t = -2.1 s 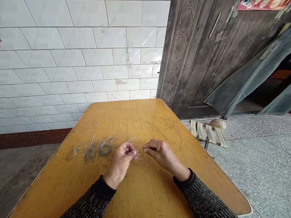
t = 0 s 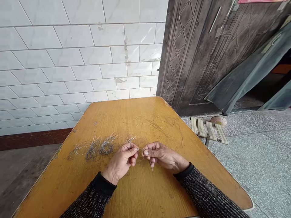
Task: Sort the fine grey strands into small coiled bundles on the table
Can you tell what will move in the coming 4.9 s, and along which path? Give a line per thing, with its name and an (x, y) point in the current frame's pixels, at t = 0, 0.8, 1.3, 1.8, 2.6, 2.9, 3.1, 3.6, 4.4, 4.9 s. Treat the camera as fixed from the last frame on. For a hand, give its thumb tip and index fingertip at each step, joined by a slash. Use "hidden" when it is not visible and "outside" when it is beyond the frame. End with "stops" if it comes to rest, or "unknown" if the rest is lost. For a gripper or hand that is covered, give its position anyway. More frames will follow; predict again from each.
fine grey strand: (141, 157) (139, 155) (140, 150) stops
left hand: (140, 149)/(136, 151) (137, 148)/(133, 149) (137, 146)/(138, 142) (135, 145)/(136, 147) (138, 146)/(138, 149) (137, 145)/(139, 145) (138, 146)/(139, 146) (139, 148)/(139, 148) (139, 147)/(139, 147) (137, 149)/(139, 150)
right hand: (144, 153)/(144, 157) (145, 155)/(138, 155) (147, 149)/(143, 154) (146, 144)/(140, 150) (142, 144)/(144, 148) (143, 146)/(143, 148) (144, 145)/(143, 146) (143, 144)/(143, 145) (143, 145)/(144, 146) (141, 147)/(144, 147)

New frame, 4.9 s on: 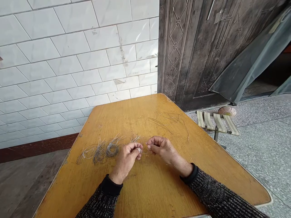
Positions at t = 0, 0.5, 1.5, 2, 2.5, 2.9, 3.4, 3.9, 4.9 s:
fine grey strand: (145, 150) (143, 151) (145, 153) (146, 157) (138, 149) (136, 144) hidden hidden hidden
left hand: (142, 149)/(144, 150) (141, 147)/(138, 146) (143, 148)/(142, 149) (144, 151)/(144, 152) (135, 144)/(135, 144) (134, 144)/(134, 145) (133, 142)/(132, 143) (139, 145)/(139, 149) (140, 147)/(140, 151)
right hand: (145, 146)/(149, 147) (145, 146)/(149, 149) (152, 140)/(149, 138) (151, 142)/(150, 143) (153, 136)/(153, 139) (152, 137)/(153, 141) (151, 140)/(152, 142) (167, 125)/(167, 125) (167, 117)/(166, 122)

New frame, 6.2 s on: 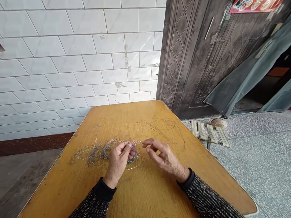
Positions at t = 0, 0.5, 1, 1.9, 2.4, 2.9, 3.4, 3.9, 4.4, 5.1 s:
fine grey strand: (136, 149) (137, 146) (137, 147) (140, 150) (140, 154) (141, 157) (142, 158) (144, 160) (143, 158) (143, 156)
left hand: (132, 144)/(135, 146) (135, 145)/(136, 145) (138, 147)/(138, 149) (138, 148)/(139, 147) (139, 150)/(143, 145) (136, 153)/(144, 153) (140, 155)/(144, 154) (143, 158)/(143, 158) (142, 156)/(141, 155) (140, 153)/(139, 153)
right hand: (148, 150)/(142, 145) (143, 152)/(139, 153) (147, 141)/(145, 139) (149, 148)/(142, 146) (148, 153)/(141, 151) (147, 153)/(143, 154) (146, 152)/(143, 154) (144, 150)/(143, 154) (143, 149)/(141, 153) (146, 148)/(145, 149)

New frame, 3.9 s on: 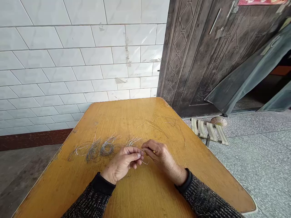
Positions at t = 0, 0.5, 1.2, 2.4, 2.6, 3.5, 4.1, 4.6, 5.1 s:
fine grey strand: (144, 157) (143, 155) (143, 154) (140, 150) (141, 150) (139, 152) (139, 151) stops
left hand: (143, 155)/(143, 155) (142, 153)/(140, 153) (139, 151)/(139, 150) (137, 149)/(137, 148) (137, 149)/(137, 148) (139, 149)/(138, 148) (139, 149)/(138, 149) (139, 148)/(138, 149) (137, 147)/(137, 147)
right hand: (144, 147)/(143, 152) (142, 147)/(140, 151) (146, 145)/(145, 147) (145, 152)/(146, 148) (145, 151)/(146, 148) (139, 156)/(146, 151) (140, 153)/(146, 151) (146, 145)/(146, 149) (144, 147)/(147, 152)

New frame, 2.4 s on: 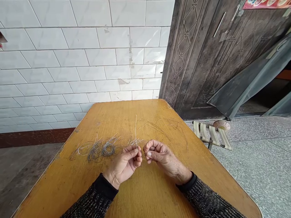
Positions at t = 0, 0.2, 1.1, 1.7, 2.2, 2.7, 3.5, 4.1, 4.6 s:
fine grey strand: (142, 152) (142, 152) (141, 153) (141, 152) (143, 152) (142, 151) (144, 153) (145, 159) (145, 161)
left hand: (139, 151)/(139, 150) (139, 151)/(139, 149) (141, 151)/(140, 150) (141, 150)/(140, 151) (141, 150)/(140, 150) (139, 149)/(138, 148) (144, 153)/(144, 153) (146, 157)/(145, 159) (146, 159)/(143, 160)
right hand: (147, 154)/(148, 150) (147, 153)/(148, 150) (141, 158)/(148, 153) (142, 155)/(148, 153) (149, 146)/(147, 151) (146, 148)/(149, 153) (144, 147)/(147, 152) (147, 153)/(140, 148) (147, 154)/(139, 147)

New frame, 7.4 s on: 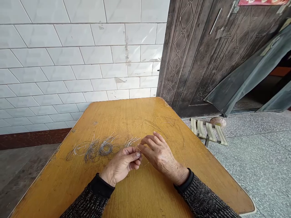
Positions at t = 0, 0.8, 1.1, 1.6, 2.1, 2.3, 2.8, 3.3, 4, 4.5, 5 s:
fine grey strand: (142, 155) (141, 155) (141, 151) (142, 151) (142, 154) (142, 155) (142, 154) (139, 150) (136, 149) (136, 153) (138, 153)
left hand: (142, 154)/(140, 156) (139, 150)/(138, 151) (137, 149)/(137, 150) (137, 148)/(138, 150) (138, 153)/(139, 153) (138, 156)/(139, 153) (138, 154)/(139, 153) (135, 148)/(136, 146) (135, 146)/(134, 146) (137, 148)/(135, 149) (139, 150)/(136, 150)
right hand: (143, 150)/(138, 148) (145, 148)/(139, 143) (147, 146)/(143, 138) (144, 145)/(143, 149) (142, 149)/(141, 154) (142, 149)/(141, 155) (142, 149)/(141, 154) (145, 144)/(143, 151) (139, 155)/(138, 153) (137, 157)/(137, 156) (141, 155)/(140, 159)

